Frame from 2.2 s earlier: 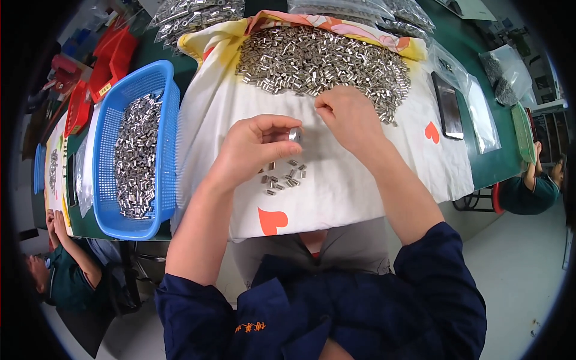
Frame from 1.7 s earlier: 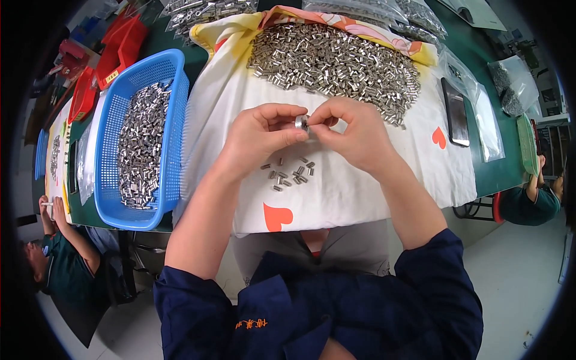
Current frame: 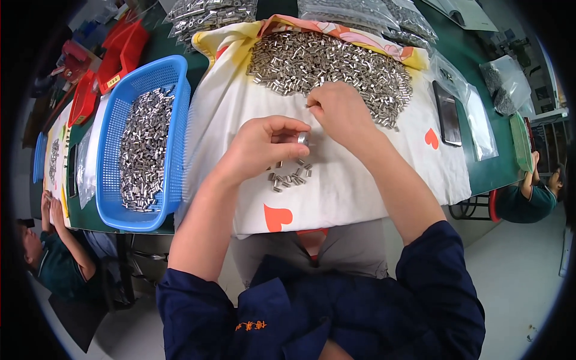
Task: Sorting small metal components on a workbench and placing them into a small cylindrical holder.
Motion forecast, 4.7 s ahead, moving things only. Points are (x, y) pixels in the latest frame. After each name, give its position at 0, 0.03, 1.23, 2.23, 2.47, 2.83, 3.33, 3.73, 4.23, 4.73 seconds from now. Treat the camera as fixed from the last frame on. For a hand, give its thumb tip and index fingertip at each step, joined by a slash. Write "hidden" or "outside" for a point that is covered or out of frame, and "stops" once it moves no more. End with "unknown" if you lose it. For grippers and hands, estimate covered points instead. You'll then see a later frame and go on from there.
round metal ring holder: (303, 139) (303, 138) (293, 125) (296, 125) (296, 124) (296, 126) (306, 141) (303, 134) (294, 121) (292, 122)
small metal sleeve: (307, 106) (308, 107) (298, 125) hidden hidden hidden hidden hidden hidden hidden
small metal sleeve: hidden hidden hidden hidden hidden hidden hidden (314, 106) (300, 121) (297, 123)
left hand: (301, 152)/(305, 132) (301, 152)/(306, 131) (295, 135)/(293, 116) (297, 137)/(298, 118) (297, 134)/(297, 115) (298, 135)/(297, 117) (303, 155)/(308, 133) (304, 147)/(305, 128) (296, 132)/(294, 112) (296, 132)/(294, 115)
right hand: (316, 107)/(316, 105) (316, 107)/(316, 105) (306, 129)/(306, 122) (313, 120)/(310, 119) (310, 130)/(307, 124) (311, 133)/(314, 127) (315, 95)/(317, 93) (321, 106)/(321, 106) (310, 124)/(307, 120) (310, 127)/(307, 125)

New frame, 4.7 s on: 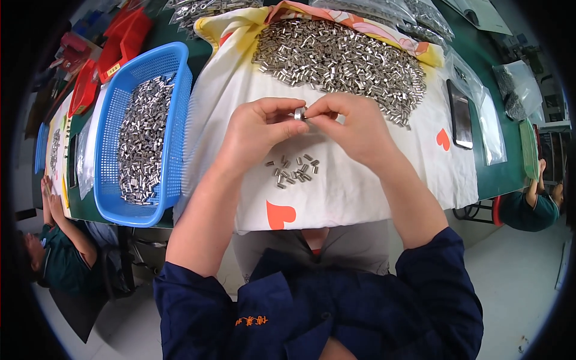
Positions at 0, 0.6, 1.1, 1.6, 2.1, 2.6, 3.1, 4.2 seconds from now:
round metal ring holder: (300, 114) (306, 127) (312, 131) (303, 114) (301, 114) (314, 137) (304, 113) (309, 126)
small metal sleeve: hidden hidden (320, 97) (310, 116) (306, 116) hidden hidden hidden
small metal sleeve: hidden hidden hidden hidden hidden (311, 82) (313, 110) hidden
left hand: (303, 126)/(302, 107) (308, 139)/(310, 119) (309, 146)/(314, 123) (303, 125)/(304, 103) (303, 125)/(303, 106) (314, 151)/(317, 132) (304, 123)/(304, 103) (308, 141)/(311, 117)
right hand: (319, 121)/(315, 119) (316, 130)/(319, 119) (326, 95)/(327, 90) (319, 120)/(315, 114) (319, 120)/(318, 114) (319, 82)/(321, 82) (322, 112)/(320, 106) (316, 131)/(321, 120)

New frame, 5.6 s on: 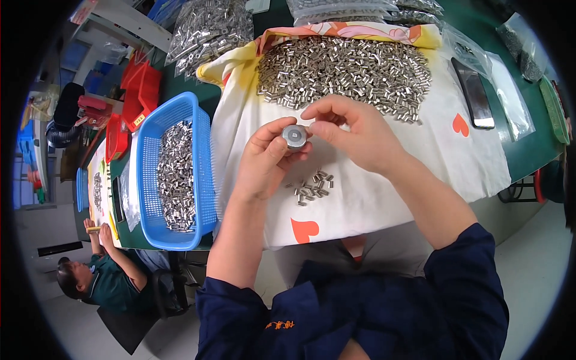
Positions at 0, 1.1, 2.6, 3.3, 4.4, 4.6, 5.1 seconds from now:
round metal ring holder: (294, 136) (292, 139) (439, 157) (434, 156) (437, 151) (439, 147) (400, 122)
left hand: (281, 141)/(292, 120) (289, 149)/(288, 124) (440, 159)/(444, 149) (431, 163)/(444, 144) (433, 161)/(430, 150) (433, 157)/(432, 146) (397, 131)/(390, 115)
right hand: (316, 129)/(307, 120) (310, 149)/(302, 138) (464, 145)/(451, 137) (445, 143)/(435, 136) (440, 153)/(439, 151) (444, 153)/(443, 150) (456, 122)/(462, 120)

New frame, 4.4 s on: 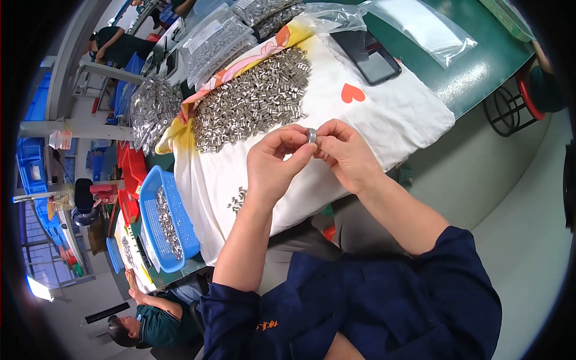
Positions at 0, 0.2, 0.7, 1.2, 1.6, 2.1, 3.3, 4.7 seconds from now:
round metal ring holder: (311, 136) (309, 132) (265, 133) (191, 187) (220, 178) (258, 180) (233, 170) (228, 162)
left hand: (310, 147)/(304, 138) (307, 144)/(302, 135) (263, 142)/(256, 132) (192, 194)/(184, 177) (221, 186)/(216, 170) (258, 191)/(259, 175) (230, 177)/(232, 159) (228, 170)/(227, 153)
right hand: (315, 136)/(317, 134) (316, 135)/(317, 132) (328, 96)/(327, 93) (365, 46)/(363, 39) (280, 133)/(277, 128) (258, 132)/(261, 131) (237, 161)/(235, 159) (232, 160)/(231, 156)

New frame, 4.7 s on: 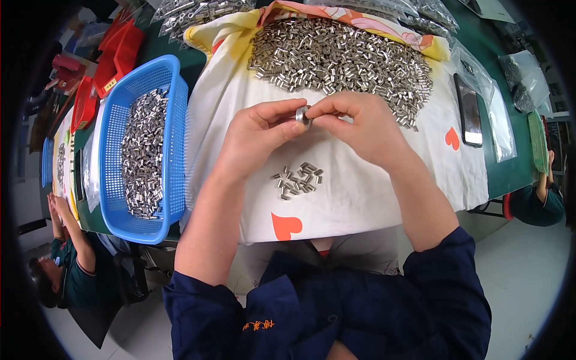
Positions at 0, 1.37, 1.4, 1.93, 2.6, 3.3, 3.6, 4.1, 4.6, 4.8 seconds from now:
round metal ring holder: (303, 115) (304, 112) (303, 112) (307, 123) (316, 137) (302, 115) (304, 115) (311, 129) (304, 114) (303, 112)
small metal sleeve: hidden hidden hidden hidden (328, 96) (309, 115) (308, 116) (316, 136) (323, 156) (323, 156)
small metal sleeve: hidden hidden hidden hidden hidden hidden hidden hidden (321, 102) (309, 113)
left hand: (301, 126)/(304, 102) (300, 124)/(301, 101) (300, 123)/(300, 101) (305, 132)/(307, 109) (313, 150)/(319, 127) (300, 123)/(302, 100) (302, 125)/(304, 102) (309, 139)/(313, 117) (304, 127)/(306, 104) (299, 120)/(301, 98)
right hand: (322, 119)/(323, 114) (320, 117)/(317, 111) (320, 117)/(318, 110) (319, 122)/(319, 114) (342, 98)/(341, 95) (319, 117)/(313, 108) (317, 118)/(314, 110) (325, 114)/(325, 108) (329, 105)/(329, 100) (320, 117)/(317, 112)

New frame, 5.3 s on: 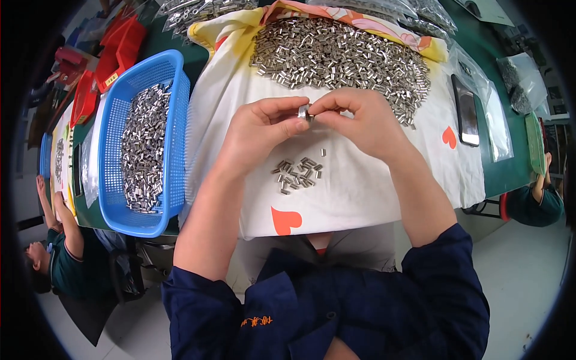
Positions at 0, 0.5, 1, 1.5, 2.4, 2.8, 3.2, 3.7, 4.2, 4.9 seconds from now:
round metal ring holder: (305, 113) (305, 118) (316, 133) (304, 113) (302, 115) (308, 134) (310, 132) (305, 119) (305, 125) (313, 134)
small metal sleeve: hidden hidden (344, 99) (313, 116) (307, 116) hidden hidden hidden hidden hidden
small metal sleeve: hidden hidden hidden hidden hidden hidden (346, 104) (312, 119) hidden hidden
left hand: (302, 121)/(304, 101) (300, 127)/(305, 107) (311, 145)/(319, 124) (300, 120)/(304, 99) (299, 124)/(303, 103) (302, 144)/(310, 123) (307, 141)/(313, 119) (303, 127)/(306, 105) (304, 134)/(307, 112) (310, 143)/(317, 123)
right hand: (321, 119)/(320, 113) (336, 148)/(334, 140) (351, 101)/(351, 99) (326, 116)/(319, 111) (320, 118)/(320, 112) (357, 100)/(356, 94) (357, 104)/(356, 100) (323, 121)/(321, 115) (321, 126)/(319, 117) (347, 101)/(345, 101)

